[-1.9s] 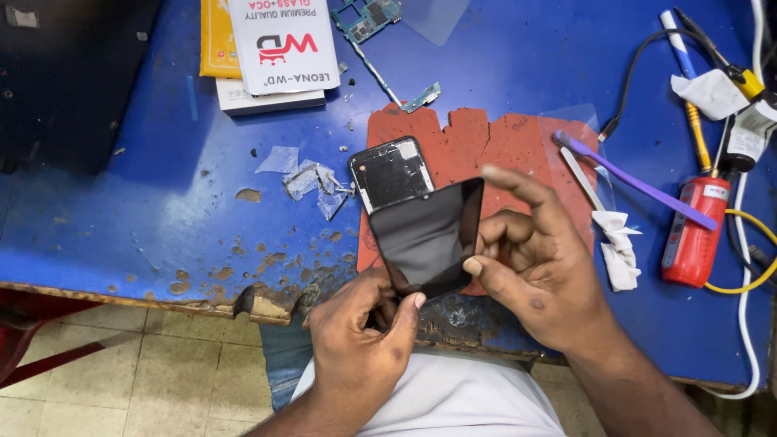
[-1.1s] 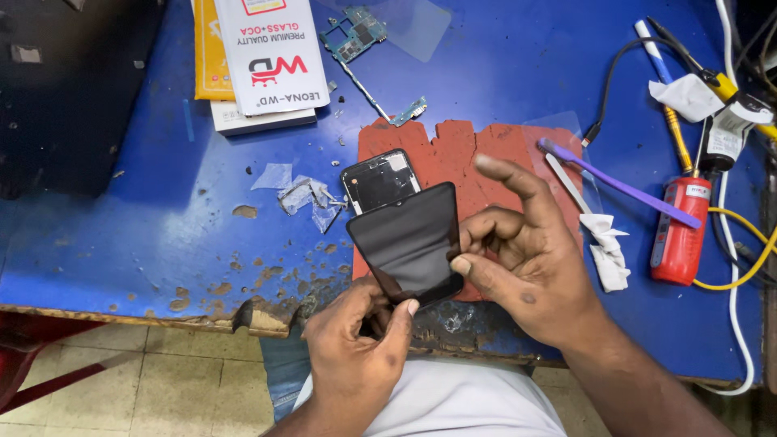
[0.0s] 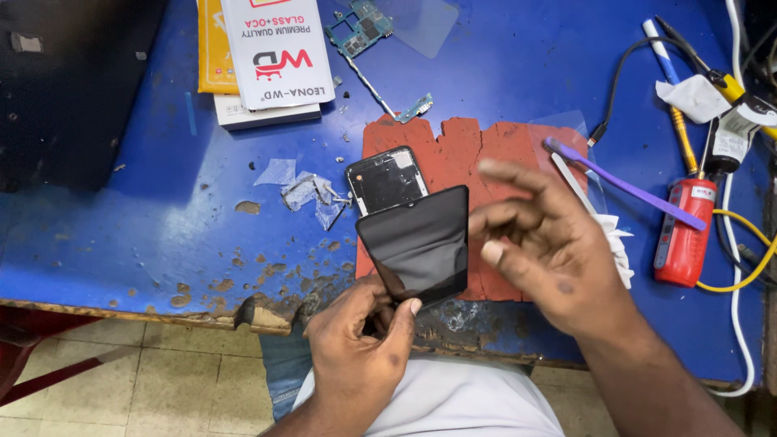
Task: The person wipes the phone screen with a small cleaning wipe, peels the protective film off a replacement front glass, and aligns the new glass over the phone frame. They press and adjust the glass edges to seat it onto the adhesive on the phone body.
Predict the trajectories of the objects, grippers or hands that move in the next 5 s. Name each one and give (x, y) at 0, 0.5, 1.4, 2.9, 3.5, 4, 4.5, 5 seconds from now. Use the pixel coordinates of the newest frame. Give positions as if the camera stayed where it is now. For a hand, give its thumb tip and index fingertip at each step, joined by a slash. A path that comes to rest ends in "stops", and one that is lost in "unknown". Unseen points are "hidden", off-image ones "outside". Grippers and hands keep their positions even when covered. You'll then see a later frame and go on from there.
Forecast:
left hand: (414, 302)/(405, 292) (414, 302)/(402, 294) (413, 301)/(401, 294) (412, 302)/(401, 296) (411, 302)/(398, 299) (412, 302)/(395, 273) (412, 305)/(389, 270) (413, 302)/(389, 269)
right hand: (485, 259)/(487, 172) (464, 285)/(468, 220) (445, 296)/(449, 214) (454, 283)/(462, 194) (455, 277)/(460, 186) (433, 294)/(434, 234) (431, 296)/(427, 223) (431, 292)/(428, 207)

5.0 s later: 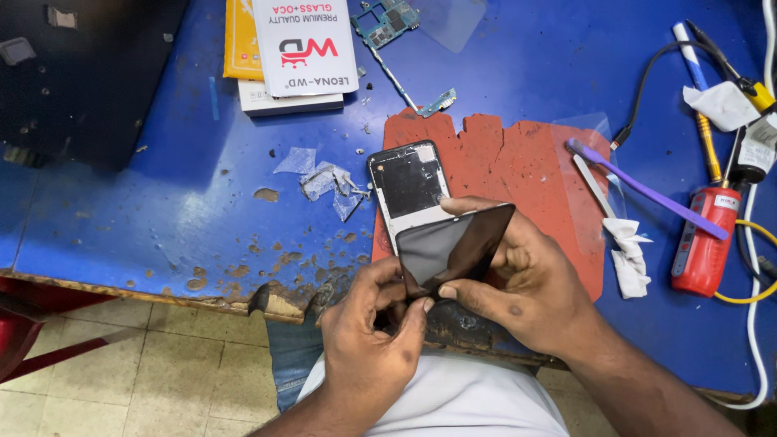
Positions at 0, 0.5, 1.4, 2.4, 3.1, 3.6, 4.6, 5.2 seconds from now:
black phone screen panel: (449, 248) (444, 247) (448, 247) (460, 248) (464, 254) (457, 250) stops
right hand: (446, 291)/(446, 205) (452, 287)/(455, 201) (468, 280)/(473, 186) (440, 292)/(447, 243) (445, 290)/(448, 208) (443, 299)/(447, 206) (418, 303)/(425, 240) (447, 294)/(449, 230)

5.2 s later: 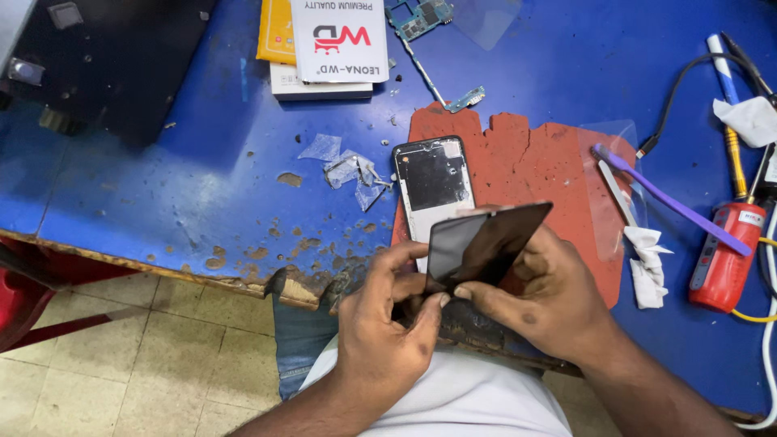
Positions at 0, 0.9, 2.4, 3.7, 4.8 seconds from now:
black phone screen panel: (480, 246) (462, 244) (468, 240) (465, 239) (468, 233)
left hand: (441, 299)/(420, 251) (428, 289)/(419, 282) (424, 274)/(417, 273) (443, 272)/(430, 269) (431, 257)/(415, 259)

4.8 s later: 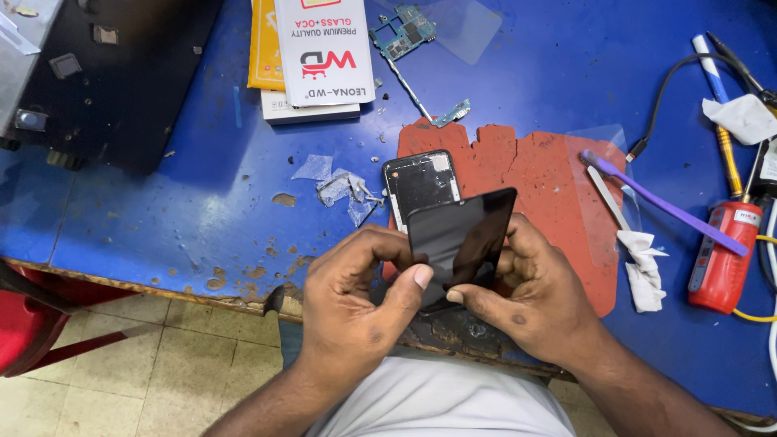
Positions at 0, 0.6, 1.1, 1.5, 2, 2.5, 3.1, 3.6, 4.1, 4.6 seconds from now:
black phone screen panel: (459, 245) (458, 246) (459, 244) (458, 245) (459, 237) (467, 245) (475, 255) stops
left hand: (422, 271)/(406, 273) (416, 264)/(406, 269) (417, 260)/(407, 262) (416, 259)/(408, 257) (439, 293)/(418, 274) (437, 299)/(424, 290) (436, 305)/(432, 293) stops
right hand: (459, 295)/(466, 238) (456, 293)/(465, 238) (456, 293)/(465, 240) (457, 295)/(466, 239) (459, 292)/(466, 235) (460, 284)/(463, 226) (453, 287)/(459, 211) (447, 286)/(457, 193) (447, 286)/(466, 178) (459, 295)/(479, 174)

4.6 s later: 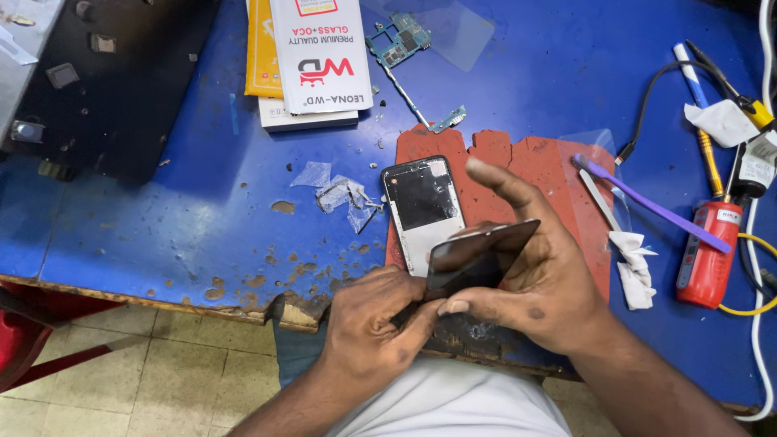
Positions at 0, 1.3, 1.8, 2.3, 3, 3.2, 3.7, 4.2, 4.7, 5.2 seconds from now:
black phone screen panel: (477, 257) (459, 264) (459, 263) (455, 262) stops
left hand: (438, 308)/(432, 299) (444, 306)/(428, 308) (444, 306)/(423, 309) (442, 305)/(412, 315) (440, 302)/(407, 317) (439, 301)/(415, 311) (440, 301)/(418, 306) stops
right hand: (462, 299)/(478, 179) (478, 282)/(481, 195) (495, 276)/(510, 184) (504, 281)/(512, 186) (498, 265)/(520, 186) (503, 260)/(532, 177) (501, 254)/(529, 177) (505, 250)/(538, 169) (504, 240)/(540, 162) (508, 237)/(545, 145)

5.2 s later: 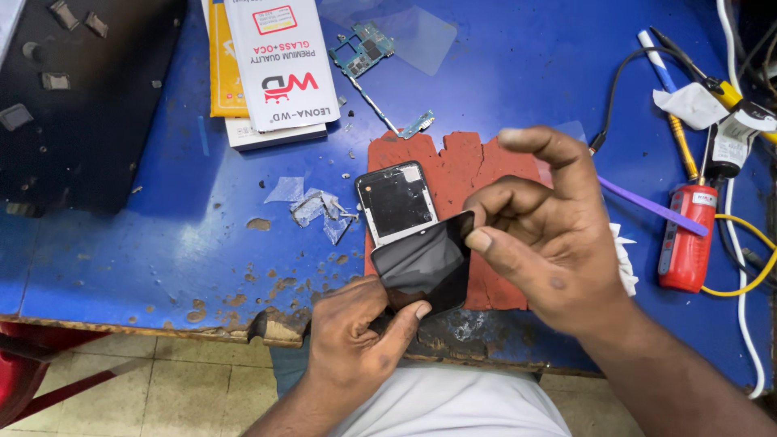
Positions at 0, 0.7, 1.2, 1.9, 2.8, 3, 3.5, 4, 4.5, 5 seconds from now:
left hand: (423, 308)/(405, 310) (423, 307)/(383, 326) (424, 308)/(395, 320) (423, 310)/(399, 317) (424, 313)/(410, 311) (423, 313)/(408, 311) (422, 311)/(411, 311) (422, 310)/(405, 315) stops
right hand: (479, 239)/(507, 144) (475, 260)/(482, 175) (474, 269)/(472, 174) (463, 276)/(469, 168) (443, 289)/(443, 184) (439, 288)/(439, 184) (435, 289)/(433, 180) (448, 278)/(445, 179) (452, 272)/(450, 174) (467, 265)/(470, 172)

